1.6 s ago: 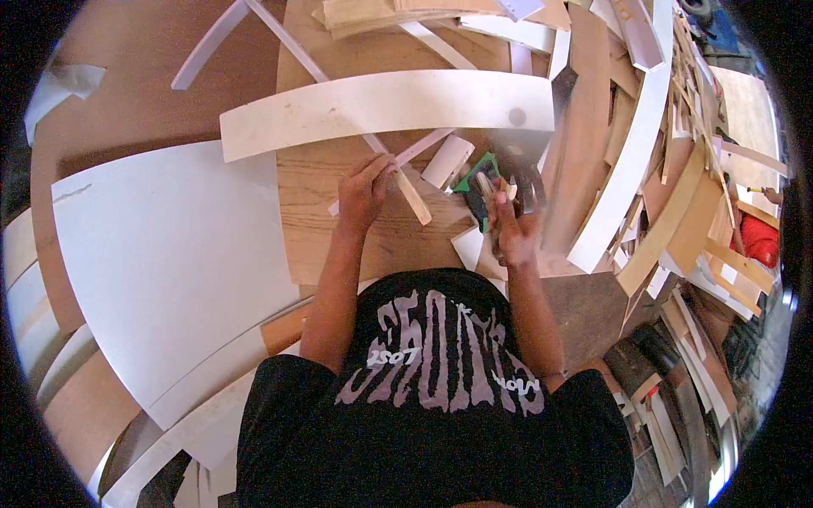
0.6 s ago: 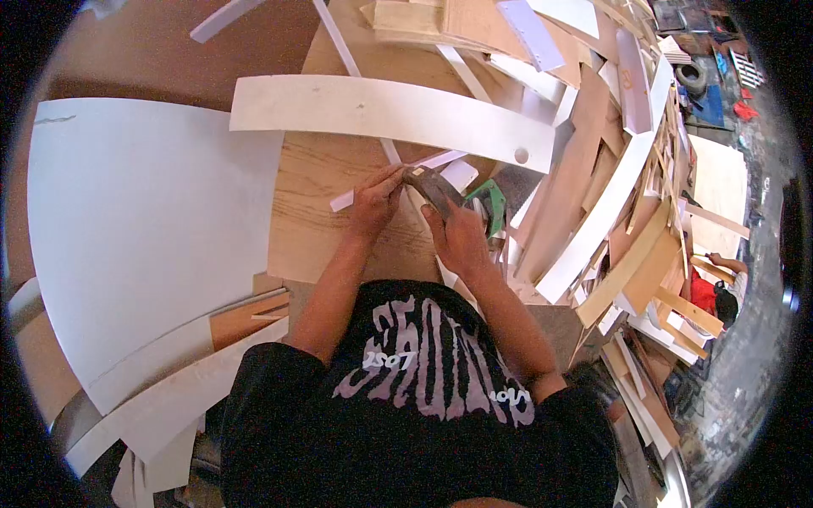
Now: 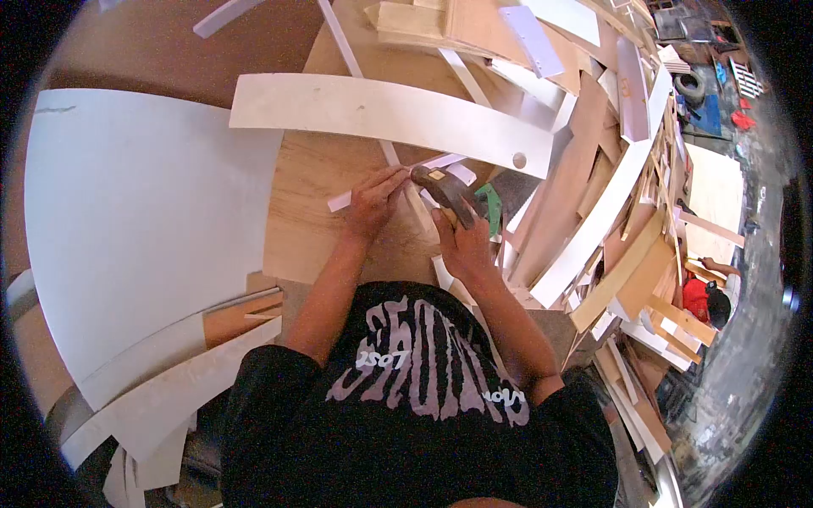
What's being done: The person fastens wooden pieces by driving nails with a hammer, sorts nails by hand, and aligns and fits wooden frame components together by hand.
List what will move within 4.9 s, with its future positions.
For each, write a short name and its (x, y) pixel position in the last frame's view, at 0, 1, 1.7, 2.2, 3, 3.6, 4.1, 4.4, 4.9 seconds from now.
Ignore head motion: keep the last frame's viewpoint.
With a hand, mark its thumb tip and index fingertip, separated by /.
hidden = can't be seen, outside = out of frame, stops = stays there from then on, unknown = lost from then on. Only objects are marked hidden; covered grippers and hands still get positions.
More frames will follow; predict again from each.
claw hammer with wooden handle: (447, 197) (454, 199) (444, 190) (450, 193) (441, 185) (430, 181) (431, 185) (472, 253) (409, 260)
left hand: (402, 182)/(406, 172) (408, 201)/(403, 205) (401, 185)/(424, 178) (398, 188)/(423, 183) (403, 181)/(422, 174) (409, 183)/(422, 178) (402, 181)/(422, 176) (396, 196)/(414, 195) (388, 264)/(392, 253)
right hand: (432, 210)/(439, 198) (439, 214)/(448, 209) (435, 209)/(443, 199) (433, 210)/(439, 194) (436, 200)/(438, 181) (433, 203)/(439, 188) (425, 214)/(436, 196) (461, 274)/(469, 250) (405, 284)/(416, 265)

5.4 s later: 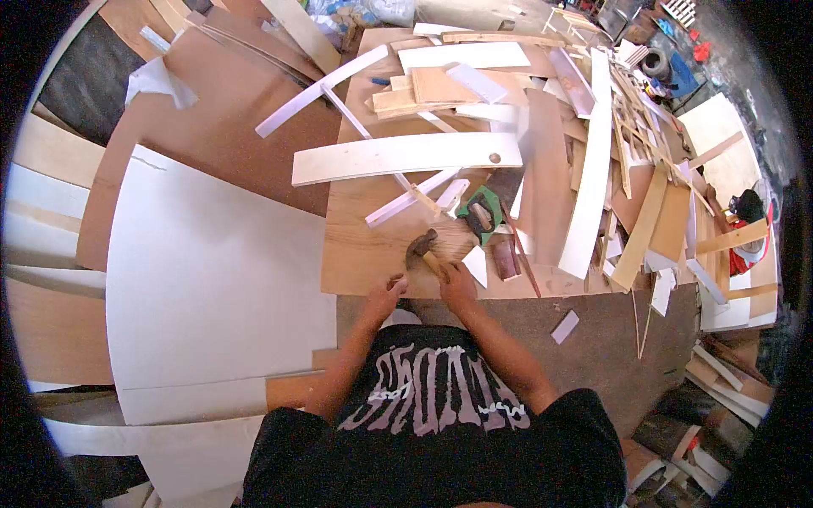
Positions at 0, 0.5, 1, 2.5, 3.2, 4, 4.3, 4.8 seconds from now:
wide white board with a round hole: (409, 154) (409, 154) (409, 154) (409, 154) (409, 154) (409, 154) (406, 157) (469, 110)
white triangular wooden block: (476, 264) (476, 264) (476, 264) (470, 256) (381, 203) (334, 138) (348, 141) (402, 93)
left hand: (405, 281)/(403, 277) (397, 324)/(402, 319) (340, 263)/(349, 264) (377, 219)/(385, 220) (369, 190)/(381, 179) (334, 140)/(342, 131) (350, 140)/(358, 134) (401, 91)/(409, 84)
right hand: (443, 280)/(444, 260) (449, 315)/(456, 302) (391, 273)/(401, 260) (452, 254)/(477, 260) (361, 207)/(382, 208) (363, 176)/(380, 182) (364, 174)/(372, 180) (426, 123)/(434, 127)

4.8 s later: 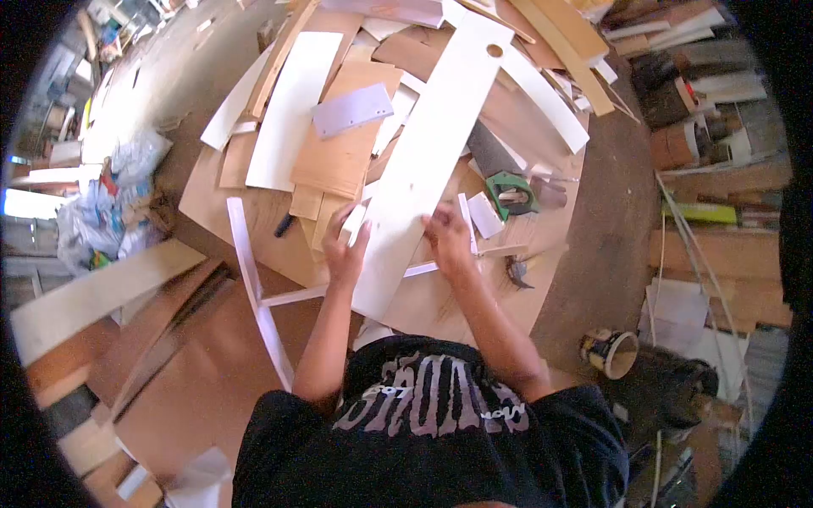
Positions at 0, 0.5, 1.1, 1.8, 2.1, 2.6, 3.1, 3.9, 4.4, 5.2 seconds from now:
white wooden frame with crosspieces: (356, 286) (356, 286) (364, 280) (399, 213) (463, 215) (460, 232) (449, 232) stops
wide white board with a round hole: (426, 152) (418, 130) (430, 140) stops
white triangular wooden block: (354, 221) (361, 145) (321, 265) (235, 330) (292, 295) (298, 286) (292, 237) (291, 212) (312, 202) (287, 181)
left hand: (367, 225)/(357, 209) (370, 143)/(367, 137) (333, 265)/(328, 252) (224, 312)/(228, 298) (307, 290)/(306, 279) (299, 271)/(302, 259) (301, 241)/(299, 226) (296, 219)/(294, 207) (314, 210)/(321, 195) (290, 193)/(304, 176)
right hand: (425, 215)/(428, 206) (416, 174)/(427, 155) (383, 283)/(379, 273) (456, 228)/(458, 212) (504, 239)/(509, 224) (484, 253)/(488, 241) (416, 276)/(434, 265) (308, 258)/(336, 240) (319, 277)/(340, 254) (300, 277)/(328, 249)

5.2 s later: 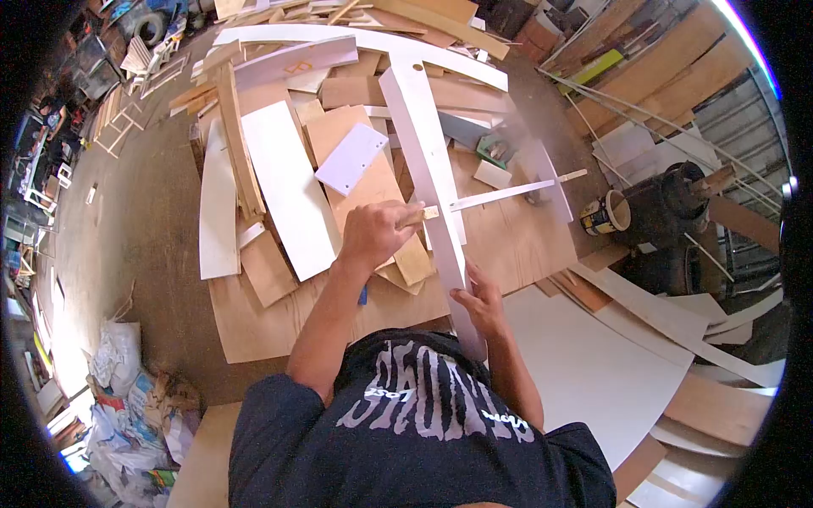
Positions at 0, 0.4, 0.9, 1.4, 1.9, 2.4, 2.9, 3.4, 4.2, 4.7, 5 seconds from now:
white wooden frame with crosspieces: (502, 194) (502, 195) (499, 195) (491, 195) (479, 198) (479, 197) (494, 196) stops
white triangular wooden block: (420, 215) (416, 212) (416, 216) (401, 221) (382, 224) (373, 240) (376, 266) (454, 261) (562, 217) (598, 200) (608, 179)
left hand: (420, 226)/(421, 206) (419, 222)/(420, 203) (419, 227)/(413, 208) (406, 226)/(399, 213) (387, 229)/(380, 218) (379, 244)/(369, 236) (360, 248)/(372, 257) (443, 257)/(444, 252) (563, 222)/(552, 208) (597, 210)/(579, 202) (618, 185)/(601, 173)
right hand: (453, 295)/(457, 256) (449, 297)/(450, 258) (451, 298)/(450, 268) (439, 293)/(439, 263) (418, 292)/(419, 258) (407, 279)/(415, 250) (470, 233)/(470, 219) (514, 217)/(511, 203) (571, 224)/(566, 216) (608, 204)/(604, 193) (611, 189)/(607, 179)

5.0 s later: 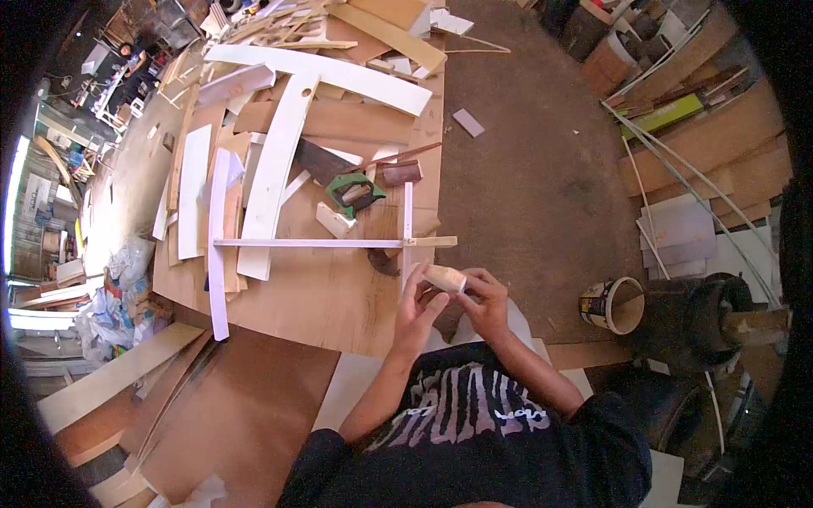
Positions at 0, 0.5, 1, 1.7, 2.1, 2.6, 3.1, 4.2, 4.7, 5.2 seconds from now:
white triangular wooden block: (443, 278) (503, 222) (503, 150) (460, 124) (474, 108) (473, 108) (467, 106) (477, 101) (489, 121) (490, 128)
left hand: (444, 297)/(426, 265) (507, 225)/(479, 214) (508, 149)/(485, 144) (462, 120)/(447, 126) (475, 102)/(460, 111) (476, 101)/(462, 112) (471, 99)/(455, 108) (477, 96)/(462, 108) (490, 119)/(473, 132) (491, 125)/(475, 131)
right hand: (452, 295)/(454, 278) (519, 234)/(511, 216) (531, 160)/(520, 149) (478, 101)/(472, 100) (443, 89)/(434, 86) (429, 92)/(421, 89) (424, 104)/(419, 102) (462, 72)/(461, 79) (440, 102)/(442, 105) (428, 110)/(428, 112)

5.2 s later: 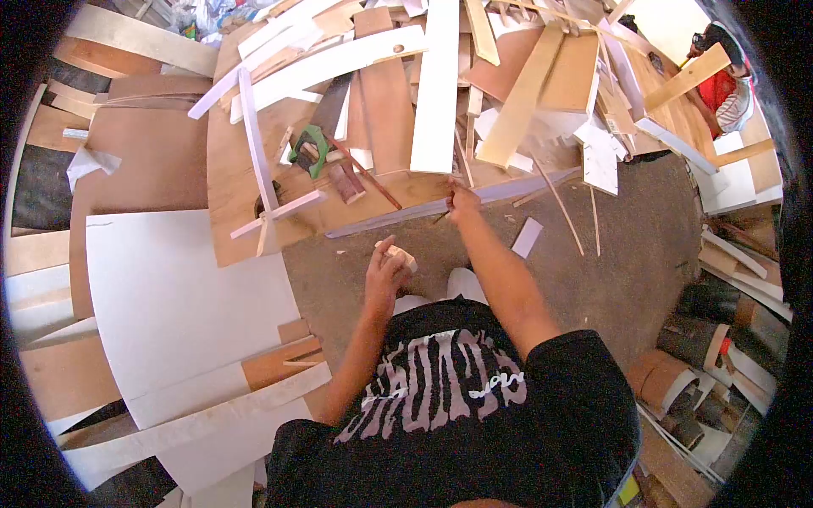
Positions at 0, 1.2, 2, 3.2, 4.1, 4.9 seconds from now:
white triangular wooden block: (401, 258) (425, 244) (413, 229) (350, 254) (267, 313) (182, 219)
small metal nails: hidden hidden hidden (389, 245) (290, 326) (201, 220)
left hand: (399, 257)/(395, 240) (427, 243)/(422, 230) (417, 232)/(410, 214) (354, 265)/(352, 238) (269, 324)/(270, 298) (176, 221)/(185, 206)
right hand: (453, 182)/(450, 182) (451, 178)/(449, 178) (458, 176)/(458, 175) (375, 243)/(376, 246) (290, 335)/(292, 331) (198, 223)/(204, 218)

